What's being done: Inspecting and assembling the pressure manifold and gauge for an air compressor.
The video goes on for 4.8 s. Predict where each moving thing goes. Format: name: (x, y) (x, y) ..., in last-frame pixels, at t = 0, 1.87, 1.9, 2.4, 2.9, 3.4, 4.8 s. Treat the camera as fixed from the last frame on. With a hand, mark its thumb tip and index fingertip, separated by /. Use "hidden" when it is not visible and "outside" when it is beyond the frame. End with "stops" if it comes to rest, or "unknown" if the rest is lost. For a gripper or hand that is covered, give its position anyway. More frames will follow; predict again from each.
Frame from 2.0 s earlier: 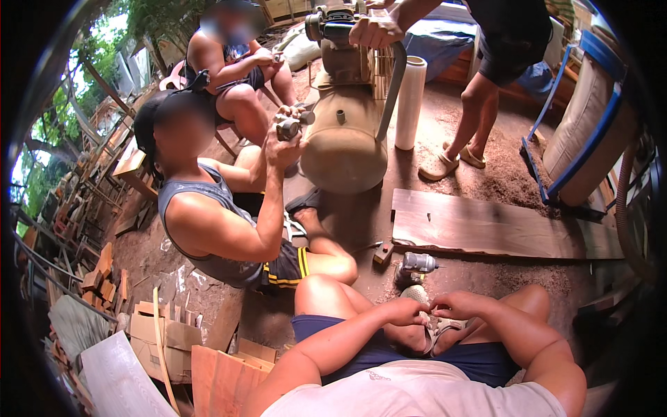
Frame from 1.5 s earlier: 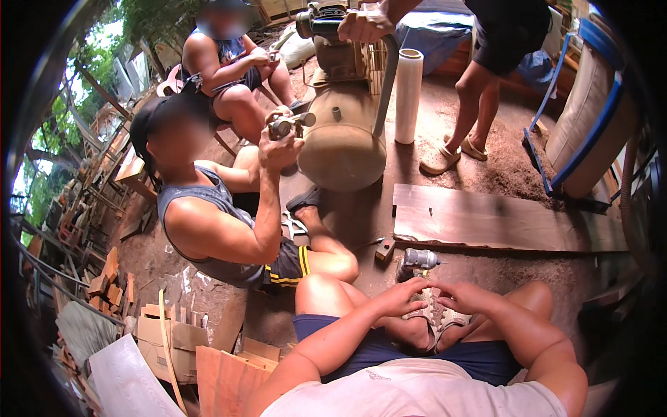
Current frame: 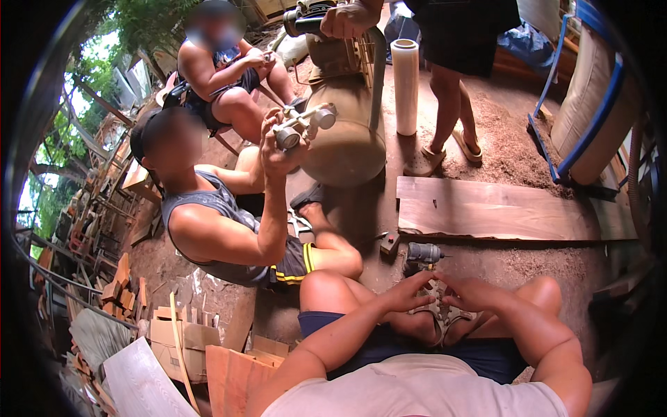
brass pressure manifold with gauges and red knob: (303, 124) (309, 142) (309, 144) (305, 157) (302, 143) (302, 143) (305, 153)
left hand: (431, 299)/(439, 275) (288, 141)/(286, 134) (290, 144)/(288, 135) (288, 158)/(288, 149) (346, 219)/(325, 190) (427, 301)/(436, 291) (292, 164)/(282, 154)
right hand: (445, 301)/(437, 273) (436, 306)/(425, 292) (437, 305)/(425, 291) (435, 303)/(426, 288) (436, 301)/(426, 287) (440, 312)/(430, 291) (438, 303)/(427, 282)

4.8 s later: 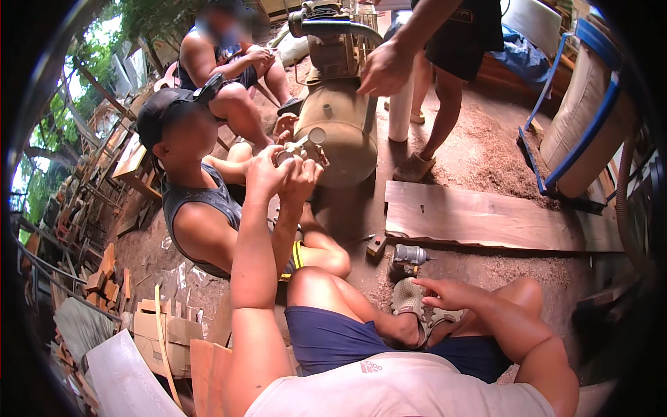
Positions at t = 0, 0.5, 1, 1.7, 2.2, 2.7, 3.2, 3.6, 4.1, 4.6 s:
brass pressure manifold with gauges and red knob: (301, 150) (303, 154) (344, 192) (428, 250) (435, 240) (412, 253) (408, 256) (410, 257) stops
left hand: (288, 160)/(278, 150) (292, 170)/(288, 157) (334, 228)/(335, 221) (400, 258)/(400, 247) (406, 261)/(394, 220) (409, 274)/(415, 242) (400, 254)/(415, 253) (418, 269)/(414, 252) (425, 279)/(411, 249) (425, 280)/(417, 254)
right hand: (424, 302)/(414, 282) (425, 301)/(414, 281) (424, 280)/(421, 252) (428, 282)/(426, 251) (439, 266)/(438, 250) (442, 258)/(417, 270) (439, 243)/(424, 249) (428, 258)/(423, 252) (426, 265)/(427, 257) (427, 266)/(429, 260)

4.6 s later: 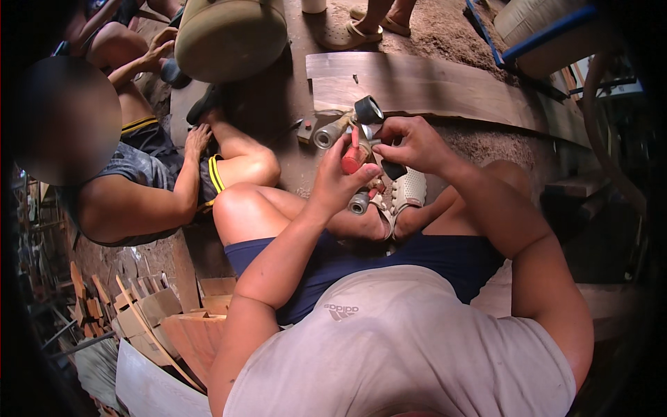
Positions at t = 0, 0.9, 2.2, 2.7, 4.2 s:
brass pressure manifold with gauges and red knob: (359, 148) (370, 152) (365, 158) (364, 160) (368, 139)
left hand: (380, 170)/(362, 136) (357, 158)/(363, 137) (312, 145)/(355, 137) (323, 154)/(360, 141) (371, 163)/(347, 118)
right hand: (379, 150)/(380, 142) (382, 146)/(384, 143) (386, 153)/(375, 144) (388, 154)/(380, 145) (383, 133)/(364, 130)

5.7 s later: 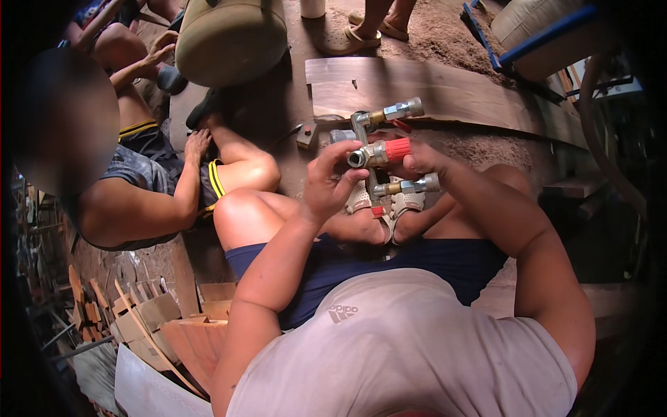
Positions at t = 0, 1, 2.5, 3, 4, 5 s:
brass pressure manifold with gauges and red knob: (375, 154) (363, 142) (357, 147) (356, 148) (359, 147) (351, 149)
left hand: (366, 174)/(355, 145) (368, 157)/(366, 147) (364, 155)/(358, 141) (366, 161)/(357, 140) (366, 157)/(359, 140) (362, 163)/(350, 139)
right hand: (402, 161)/(364, 141) (373, 147)/(360, 150) (372, 151)/(367, 156) (371, 144)/(361, 157) (373, 156)/(370, 148) (374, 151)/(370, 157)

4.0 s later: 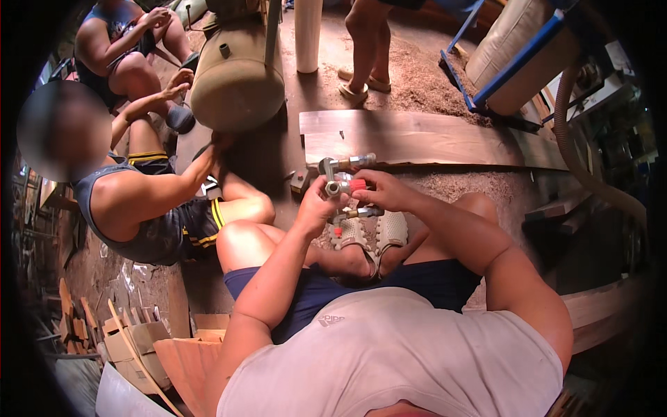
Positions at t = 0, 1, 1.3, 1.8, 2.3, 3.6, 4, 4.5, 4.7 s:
brass pressure manifold with gauges and red knob: (342, 188) (334, 189) (332, 188) (333, 189) (331, 188) (330, 186) (330, 185) (326, 181) (332, 182)
left hand: (347, 195)/(342, 182) (343, 199)/(334, 181) (341, 199)/(332, 179) (341, 200)/(331, 180) (340, 199)/(331, 179) (337, 198)/(328, 178) (336, 196)/(328, 178) (336, 191)/(327, 174) (343, 193)/(333, 176)
right hand: (354, 195)/(351, 189) (353, 189)/(351, 195) (352, 194)/(346, 183) (354, 195)/(348, 186) (355, 197)/(347, 181) (356, 188)/(348, 181) (362, 181)/(356, 198) (357, 181)/(349, 182) (353, 188)/(348, 187)

